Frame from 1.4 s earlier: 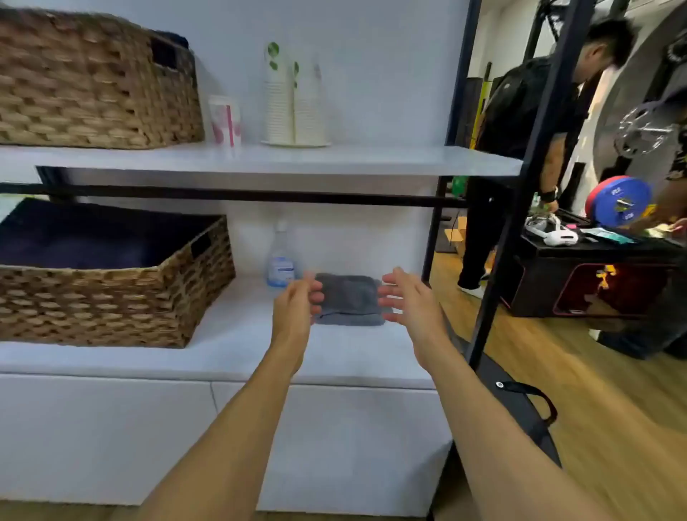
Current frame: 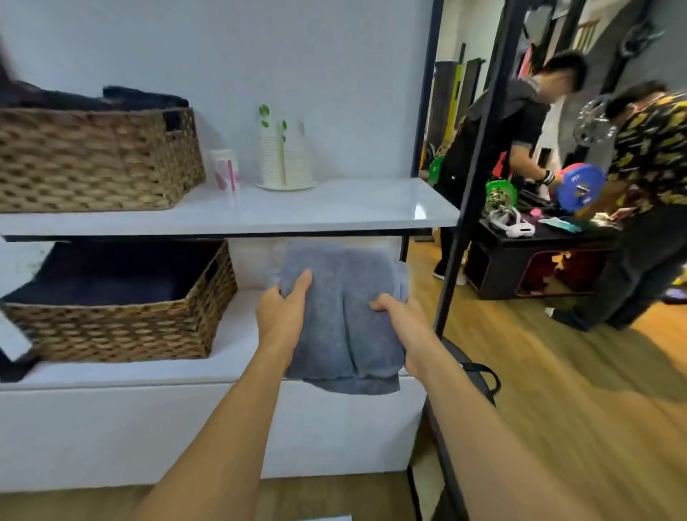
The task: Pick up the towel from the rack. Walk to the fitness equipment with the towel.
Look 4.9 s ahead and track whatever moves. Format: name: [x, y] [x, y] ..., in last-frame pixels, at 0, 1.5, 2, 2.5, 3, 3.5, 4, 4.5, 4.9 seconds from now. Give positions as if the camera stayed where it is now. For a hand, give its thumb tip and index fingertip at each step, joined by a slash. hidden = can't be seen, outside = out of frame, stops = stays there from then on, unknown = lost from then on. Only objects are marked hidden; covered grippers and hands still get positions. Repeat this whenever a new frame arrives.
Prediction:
gray-blue towel: [343, 317] hidden hidden outside outside outside outside outside outside

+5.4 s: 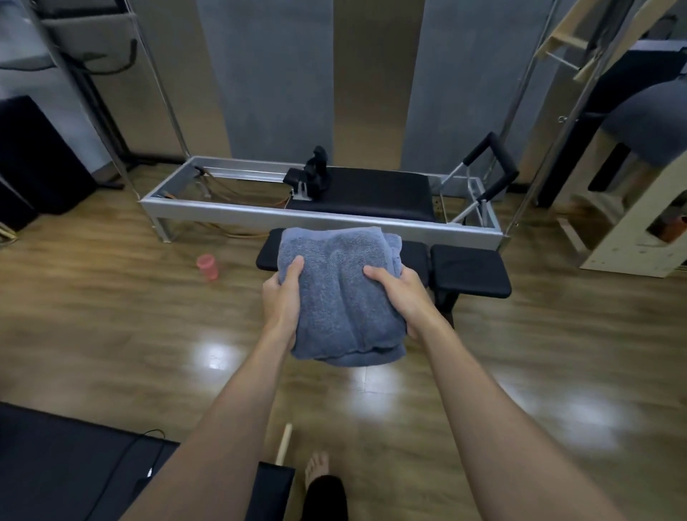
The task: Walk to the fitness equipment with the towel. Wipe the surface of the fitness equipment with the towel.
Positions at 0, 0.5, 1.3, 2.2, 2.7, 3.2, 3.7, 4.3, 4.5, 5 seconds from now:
gray-blue towel: [343, 295] [332, 249] [316, 280] [295, 252] [295, 252] [295, 245] [287, 238] [283, 251] [284, 250] [284, 240]
left hand: [303, 258]/[309, 270] [309, 231]/[313, 238] [300, 268]/[305, 273] [265, 245]/[269, 247] [274, 238]/[277, 243] [262, 234]/[266, 235] [255, 230]/[266, 236] [256, 229]/[268, 235] [261, 224]/[271, 232] [260, 225]/[268, 232]
right hand: [363, 266]/[366, 265] [341, 234]/[345, 235] [317, 273]/[320, 271] [279, 255]/[285, 252] [280, 251]/[293, 238] [285, 239]/[286, 231] [275, 241]/[277, 234] [273, 245]/[277, 246] [272, 241]/[276, 242] [272, 234]/[275, 234]

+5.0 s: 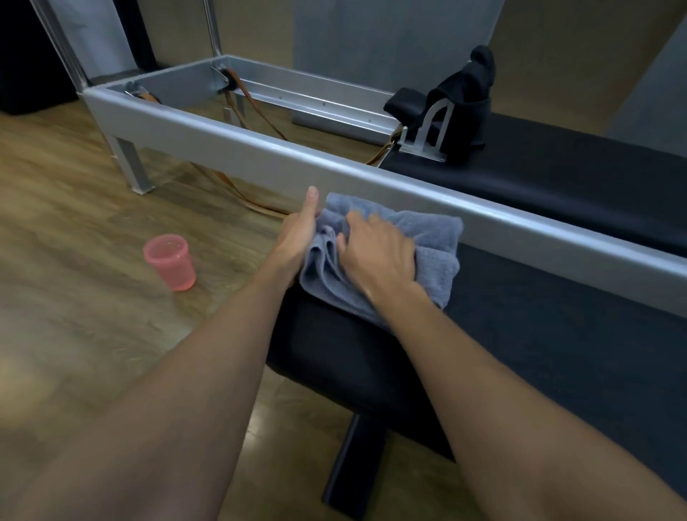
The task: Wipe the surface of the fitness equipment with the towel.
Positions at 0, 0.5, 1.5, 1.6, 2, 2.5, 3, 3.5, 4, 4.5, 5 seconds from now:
gray-blue towel: [381, 258] [389, 300] [472, 409] [469, 379] [477, 261] [522, 383] [553, 332] [565, 323] [658, 482] [611, 310] outside
left hand: [313, 186]/[330, 216] [330, 182]/[341, 225] [381, 219]/[375, 249] [374, 217]/[364, 239] [390, 220]/[373, 226] [439, 241]/[429, 237] [472, 239]/[461, 251] [479, 245]/[458, 253] [539, 263]/[504, 264] [543, 249]/[499, 259] [611, 291]/[568, 297]
right hand: [345, 226]/[353, 230] [358, 259]/[366, 264] [431, 365]/[444, 378] [432, 329]/[450, 342] [459, 219]/[464, 226] [488, 342]/[495, 345] [530, 283]/[536, 287] [543, 283]/[550, 283] [614, 423]/[628, 434] [585, 260]/[590, 266] [662, 438]/[676, 449]

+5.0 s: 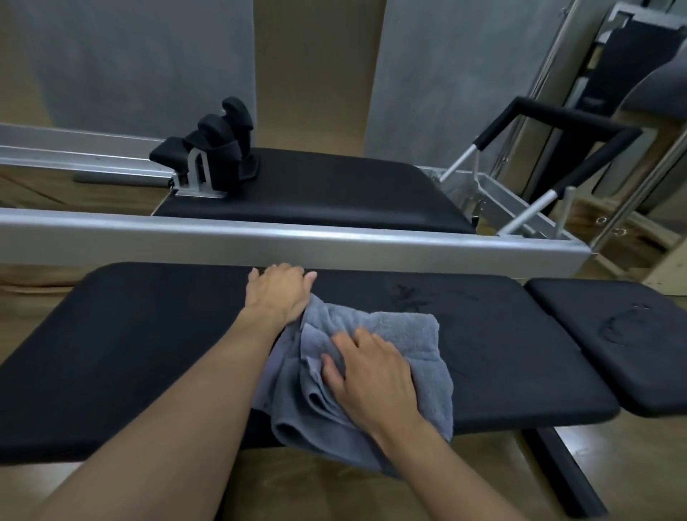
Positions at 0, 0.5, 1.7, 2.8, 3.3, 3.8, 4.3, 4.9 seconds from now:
gray-blue towel: [360, 378] [369, 302] [417, 297] [461, 297] [500, 341] [509, 332] [494, 299] [542, 325]
left hand: [311, 270]/[298, 282] [305, 254]/[291, 272] [361, 260]/[345, 276] [395, 269]/[382, 279] [394, 269]/[383, 279] [405, 258]/[387, 259] [414, 281]/[402, 270] [477, 273]/[461, 276]
right hand: [326, 357]/[341, 360] [341, 275]/[355, 282] [389, 270]/[401, 277] [431, 272]/[440, 277] [476, 317]/[475, 310] [484, 305]/[497, 311] [475, 280]/[480, 281] [516, 294]/[527, 303]

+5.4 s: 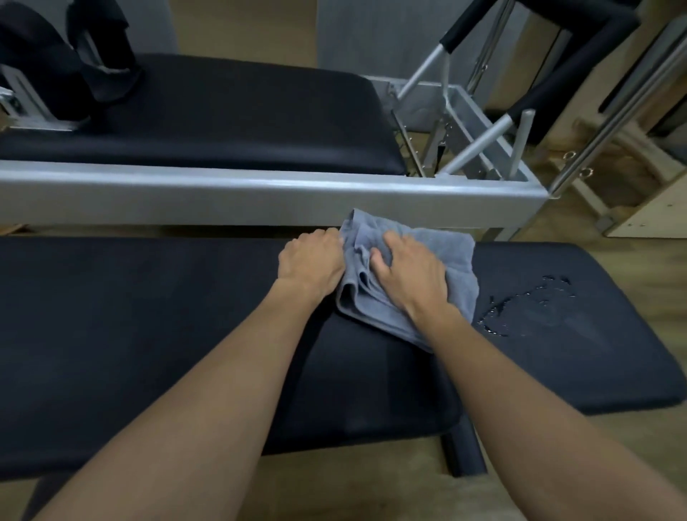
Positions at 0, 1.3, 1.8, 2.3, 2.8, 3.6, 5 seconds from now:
gray-blue towel: [406, 277] [492, 258] [579, 385] [536, 259] [595, 349] [570, 259] [477, 276]
left hand: [339, 238]/[330, 245] [436, 222]/[410, 233] [500, 260]/[471, 262] [492, 242]/[461, 251] [500, 257]/[474, 254] [514, 254]/[491, 259] [448, 219]/[435, 212]
right hand: [374, 247]/[387, 254] [463, 226]/[471, 235] [559, 359]/[566, 361] [510, 224]/[517, 230] [573, 317]/[582, 324] [557, 221]/[561, 232] [447, 249]/[444, 239]

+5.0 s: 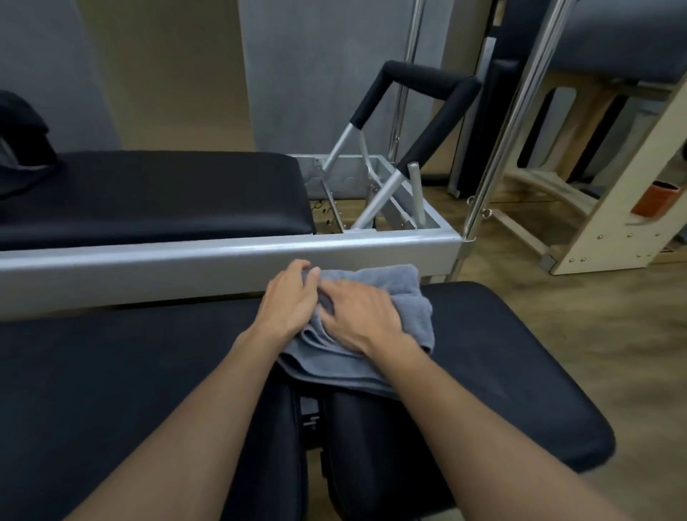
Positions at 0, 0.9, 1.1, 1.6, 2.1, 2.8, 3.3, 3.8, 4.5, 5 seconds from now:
gray-blue towel: [360, 328] [407, 235] [395, 248] [394, 347] [476, 311] [580, 425] [445, 308] [440, 466] [322, 326] [259, 482]
left hand: [315, 268]/[310, 263] [395, 191]/[382, 176] [385, 300]/[385, 281] [322, 286]/[323, 287] [341, 283]/[329, 299] [336, 302]/[332, 302] [323, 305]/[328, 307] [308, 329]/[321, 314] [215, 286]/[225, 290] [127, 319]/[137, 320]
right hand: [315, 301]/[317, 290] [434, 192]/[439, 180] [452, 298]/[441, 275] [325, 335]/[343, 294] [442, 291]/[433, 278] [556, 401]/[535, 366] [394, 283]/[397, 282] [382, 450]/[379, 385] [280, 293]/[282, 295] [171, 468]/[204, 412]

